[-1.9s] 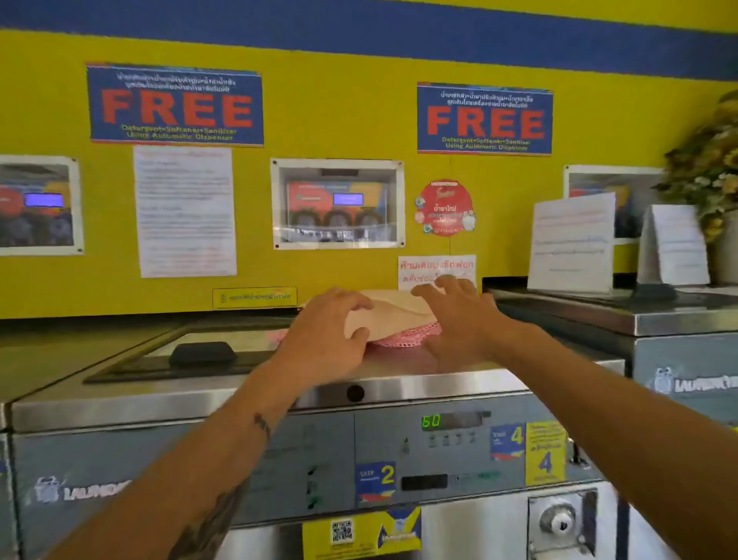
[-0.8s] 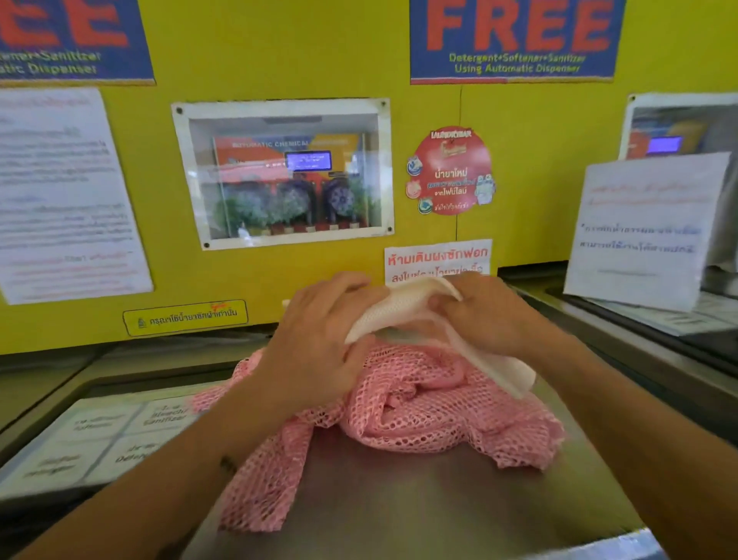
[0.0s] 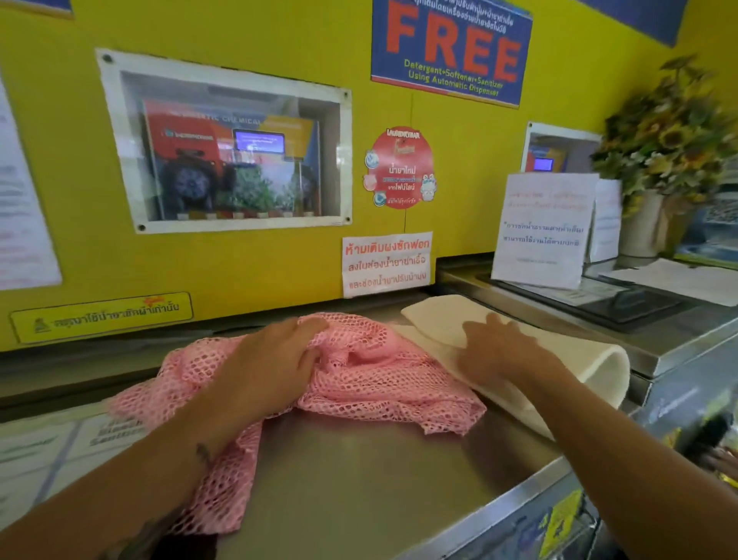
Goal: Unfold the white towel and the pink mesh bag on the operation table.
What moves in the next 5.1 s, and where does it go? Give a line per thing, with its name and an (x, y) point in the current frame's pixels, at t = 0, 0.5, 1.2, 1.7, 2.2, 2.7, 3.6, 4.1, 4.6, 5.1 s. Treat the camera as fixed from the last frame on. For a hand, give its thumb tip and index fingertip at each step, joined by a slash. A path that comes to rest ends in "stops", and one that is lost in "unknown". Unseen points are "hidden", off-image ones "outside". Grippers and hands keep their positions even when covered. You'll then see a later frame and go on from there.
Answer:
white towel: (530, 358) (371, 365) stops
pink mesh bag: (225, 416) (220, 416) (315, 373) (267, 358) (256, 344) (233, 343) (285, 403) (274, 415) (263, 402) (191, 400)
pink mesh bag: (381, 375) (336, 363) (482, 319) (429, 317) stops
left hand: (321, 344)/(329, 312) (275, 308)/(284, 308) (345, 353)/(332, 297) (225, 388)/(239, 290) (229, 358)/(210, 312) (169, 350)/(125, 275) (199, 379)/(222, 345) (154, 386)/(149, 392) (179, 339)/(210, 325) (136, 374)/(117, 393)
right hand: (448, 350)/(449, 318) (337, 354)/(323, 338) (459, 319)/(446, 284) (314, 362)/(291, 334) (291, 344)/(282, 304) (301, 348)/(285, 332) (298, 333)/(280, 327) (309, 329)/(285, 318) (260, 326)/(276, 340) (318, 347)/(306, 316)

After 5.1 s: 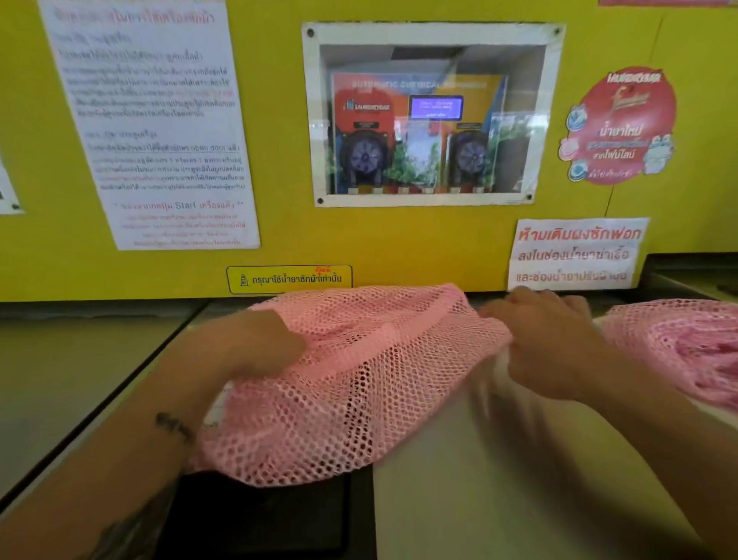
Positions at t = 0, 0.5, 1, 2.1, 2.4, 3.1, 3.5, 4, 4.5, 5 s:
pink mesh bag: (352, 375) (392, 382) (424, 369) (401, 362) (383, 401) (355, 410) (347, 387) (232, 495) (310, 447) (332, 472)
left hand: (309, 340)/(292, 352) (334, 360)/(307, 307) (334, 326)/(291, 272) (256, 362)/(259, 345) (263, 328)/(259, 317) (257, 354)/(252, 354) (207, 468)/(205, 453) (103, 374)/(116, 411) (220, 409)/(232, 362) (295, 416)/(305, 379)
right hand: (485, 348)/(472, 308) (471, 409)/(452, 337) (404, 379)/(405, 339) (268, 485)/(252, 418) (311, 393)/(299, 362) (286, 435)/(275, 378) (263, 471)/(275, 456) (209, 419)/(204, 410) (315, 449)/(339, 374) outside/(448, 436)

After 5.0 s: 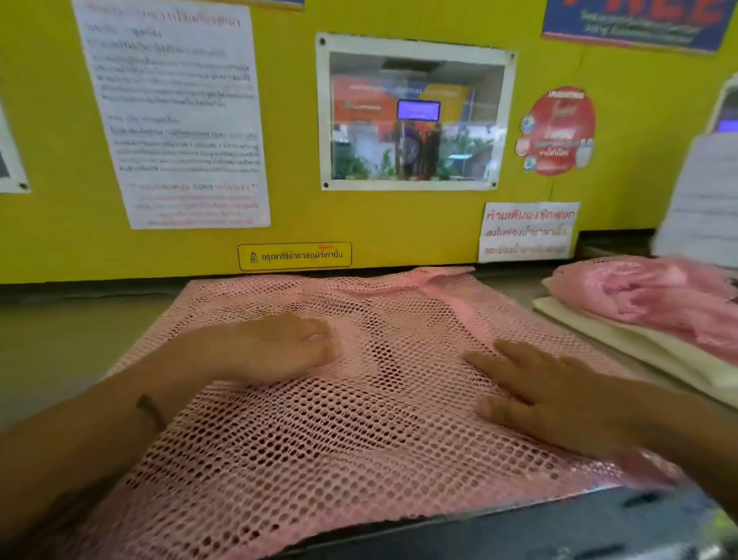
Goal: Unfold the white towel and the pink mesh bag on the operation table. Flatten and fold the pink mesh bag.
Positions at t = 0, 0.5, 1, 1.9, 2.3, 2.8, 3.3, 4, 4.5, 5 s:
pink mesh bag: (357, 404) (380, 399) (350, 397) (374, 388) (467, 409) stops
pink mesh bag: (652, 300) (652, 300) (652, 300) (652, 300) (652, 300) (673, 308) (590, 267) (525, 332) (492, 272) (441, 343)
left hand: (342, 344)/(335, 326) (328, 334)/(316, 307) (323, 312)/(311, 287) (326, 293)/(323, 273) (449, 231)/(453, 222) (616, 277)/(592, 260) (505, 210)/(501, 201) (493, 289)/(465, 263) (428, 182)/(426, 162) (397, 277)/(368, 302)
right hand: (484, 410)/(459, 350) (454, 348)/(454, 317) (418, 308)/(423, 284) (464, 307)/(462, 285) (632, 264)/(613, 237) (646, 272)/(629, 268) (570, 208)/(575, 200) (512, 289)/(512, 294) (475, 229)/(461, 224) (424, 272)/(401, 263)

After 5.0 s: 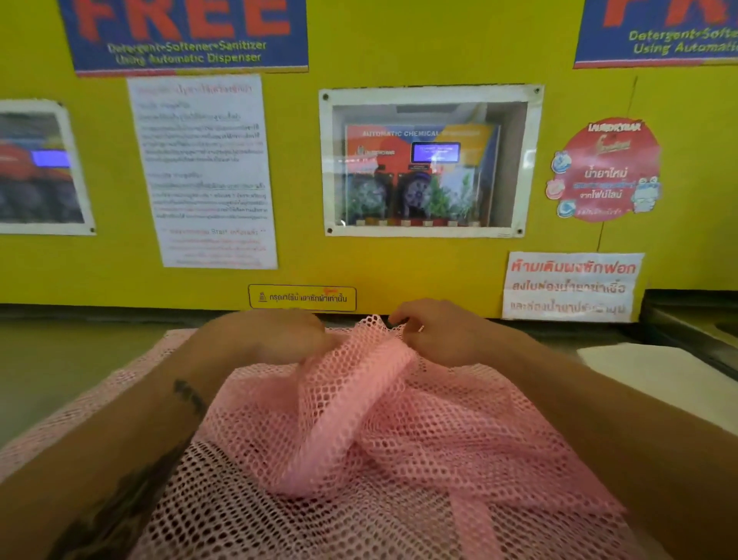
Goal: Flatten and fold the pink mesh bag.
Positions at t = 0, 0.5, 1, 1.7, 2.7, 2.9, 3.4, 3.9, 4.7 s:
pink mesh bag: (398, 421) (350, 373) (179, 408) (229, 422) (361, 390) (372, 373) (344, 380) (346, 363) (368, 427)
left hand: (353, 340)/(330, 361) (258, 266)/(261, 287) (46, 306)/(88, 265) (144, 382)/(158, 369) (312, 335)/(318, 334) (344, 332)/(348, 306) (378, 410)/(366, 396) (369, 304)/(353, 322) outside/(441, 478)
right hand: (407, 331)/(388, 317) (369, 285)/(374, 290) (249, 249)/(248, 240) (241, 296)/(230, 295) (477, 352)/(473, 355) (466, 309)/(451, 292) (448, 372)/(440, 374) (491, 272)/(472, 278) (480, 375)/(471, 377)

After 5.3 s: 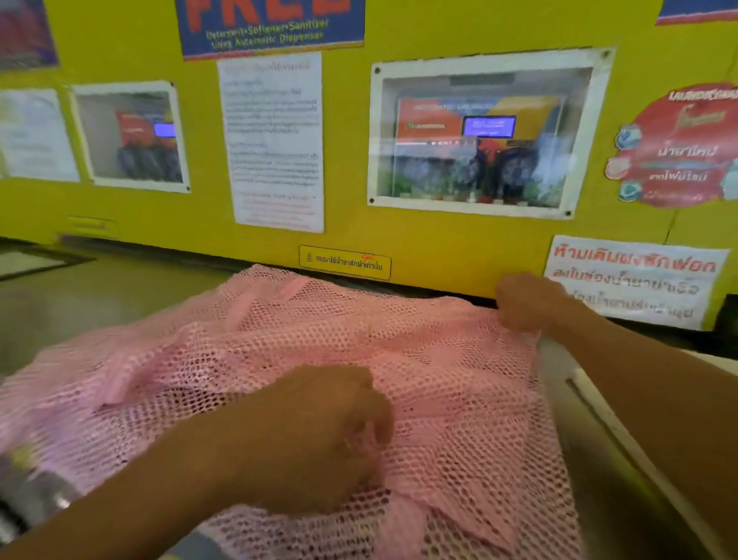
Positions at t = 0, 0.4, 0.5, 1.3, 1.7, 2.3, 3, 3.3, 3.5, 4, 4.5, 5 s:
pink mesh bag: (346, 531) (346, 531) (346, 531) hidden hidden hidden hidden hidden hidden (278, 400) (264, 406) (269, 355)
pink mesh bag: (334, 364) (396, 397) (406, 427) (283, 427) (240, 395) (204, 383) (245, 395) (265, 390) (280, 382) (294, 388) (288, 394) (199, 356)
left hand: (390, 461)/(411, 428) (373, 462)/(381, 478) outside (126, 365)/(118, 376) (125, 353)/(137, 340) (171, 316)/(179, 297) (193, 324)/(187, 307) (200, 315)/(196, 307) (202, 304)/(218, 288) (505, 483)/(473, 376) (438, 422)/(450, 329) (204, 371)/(246, 291)
right hand: (503, 312)/(511, 313) (490, 296)/(498, 292) (486, 306)/(497, 308) (318, 347)/(321, 344) (219, 300)/(238, 278) (221, 314)/(246, 281) (327, 341)/(344, 318) (363, 350)/(372, 319) (408, 341)/(402, 315) (493, 351)/(461, 325) (456, 320)/(427, 297) (355, 236)/(322, 216)

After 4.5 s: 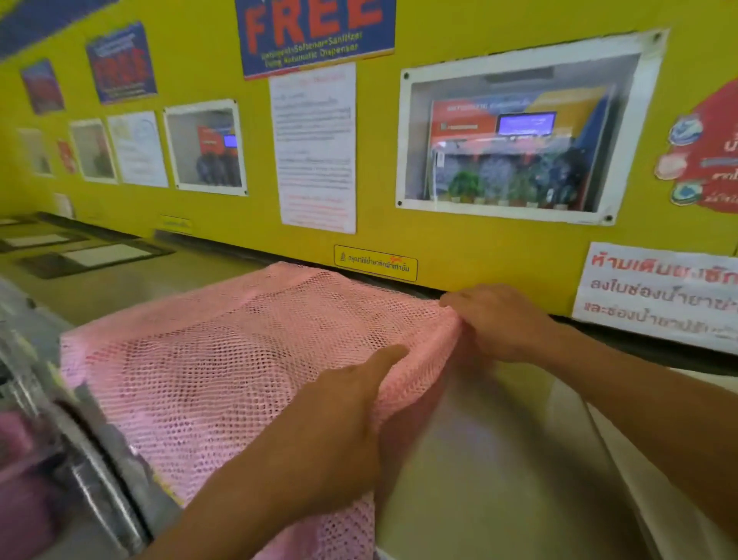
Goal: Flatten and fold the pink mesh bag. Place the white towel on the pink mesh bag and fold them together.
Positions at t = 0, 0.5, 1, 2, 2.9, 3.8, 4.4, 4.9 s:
white towel: (669, 496) (669, 496) (669, 496) (669, 496) (669, 496) (611, 511) (352, 328) (246, 349)
pink mesh bag: (265, 387) (252, 339) (153, 304) (169, 333) (263, 341) stops
pink mesh bag: (259, 375) (202, 337) (156, 310) (172, 335) (263, 341) stops
left hand: (398, 420)/(424, 333) (213, 350)/(251, 285) (124, 260)/(152, 225) (223, 307)/(237, 292) (360, 301)/(376, 285) (484, 403)/(480, 367) (276, 223)/(288, 226) (161, 333)/(170, 309)
right hand: (468, 326)/(441, 301) (372, 239)/(342, 219) (279, 217)/(259, 203) (245, 305)/(273, 291) (520, 340)/(526, 306) (500, 419)/(535, 370) (476, 240)/(462, 226) (351, 231)/(365, 239)

